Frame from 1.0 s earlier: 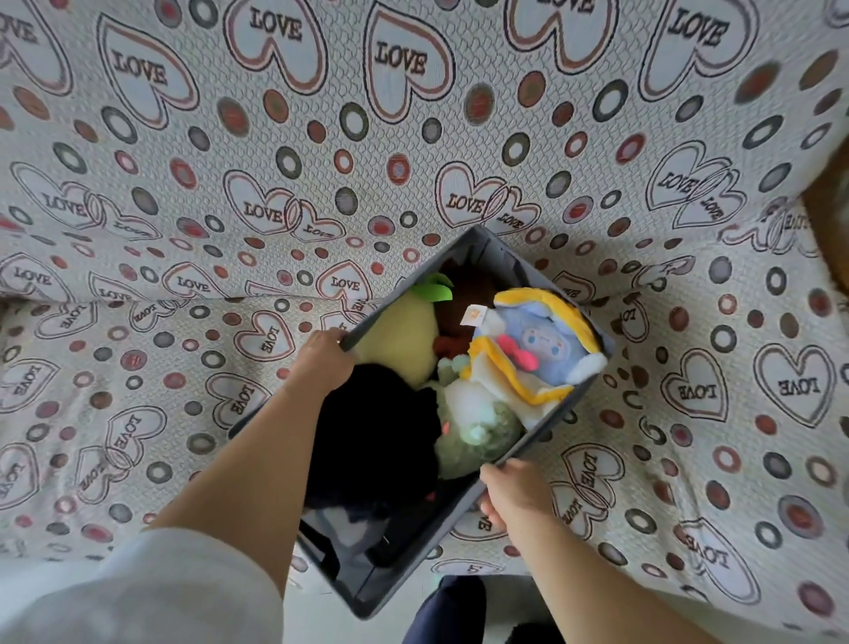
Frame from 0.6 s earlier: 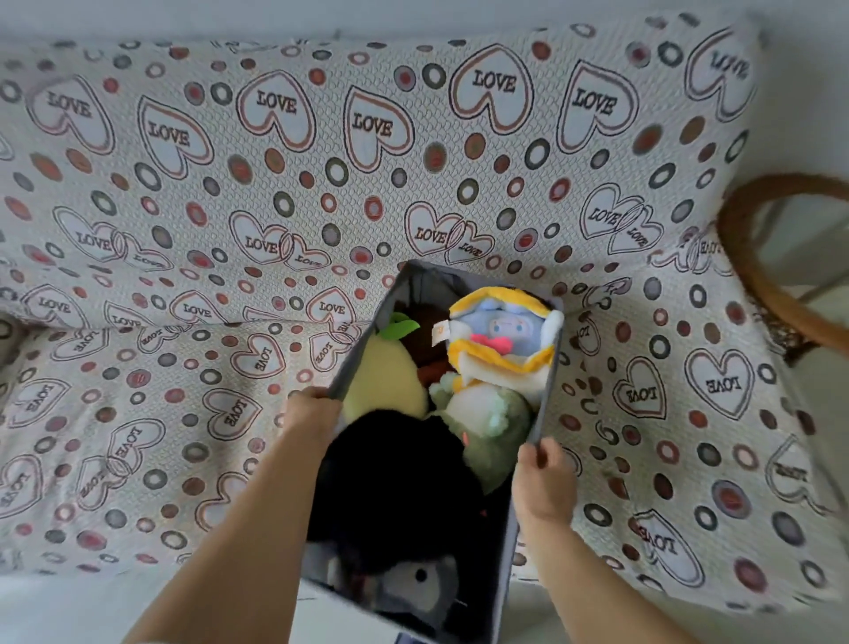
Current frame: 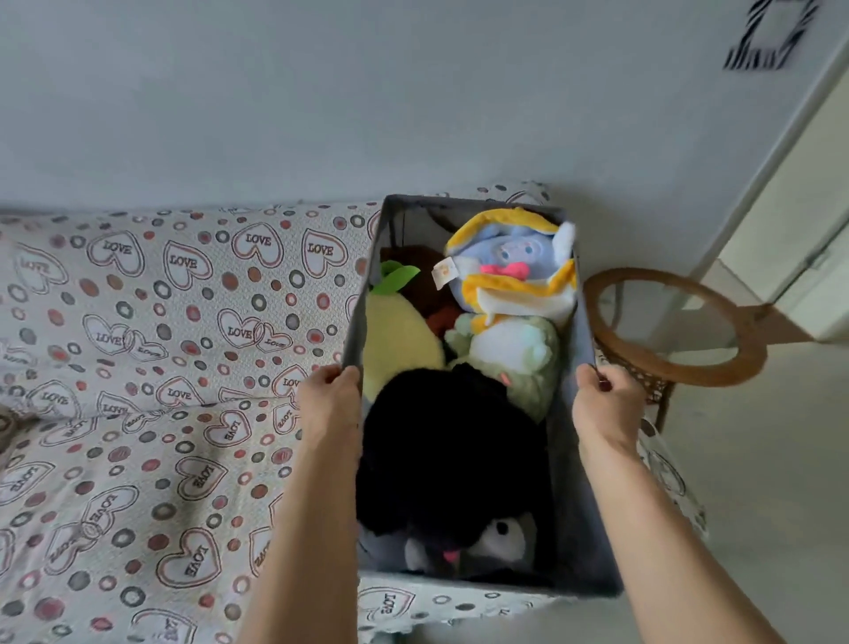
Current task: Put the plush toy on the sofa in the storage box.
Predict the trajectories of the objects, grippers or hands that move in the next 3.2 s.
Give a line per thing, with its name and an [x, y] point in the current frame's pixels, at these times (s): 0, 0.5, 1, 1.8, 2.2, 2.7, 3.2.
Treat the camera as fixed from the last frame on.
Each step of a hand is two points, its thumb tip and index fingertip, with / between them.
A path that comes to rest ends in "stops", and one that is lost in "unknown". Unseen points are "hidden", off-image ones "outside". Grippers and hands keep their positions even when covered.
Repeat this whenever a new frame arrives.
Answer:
gray fabric storage box with plush toys: [471, 396] [609, 403] [753, 414] outside [828, 269] [772, 262] [710, 274]
left hand: [354, 373]/[363, 375] [453, 340]/[460, 358] [593, 323]/[601, 342] [745, 242]/[748, 251] [744, 236]/[737, 244] [722, 254]/[700, 258] [671, 268]/[653, 276]
right hand: [585, 368]/[578, 379] [786, 349]/[790, 380] outside outside outside [812, 241]/[811, 242] [751, 264]/[739, 260]

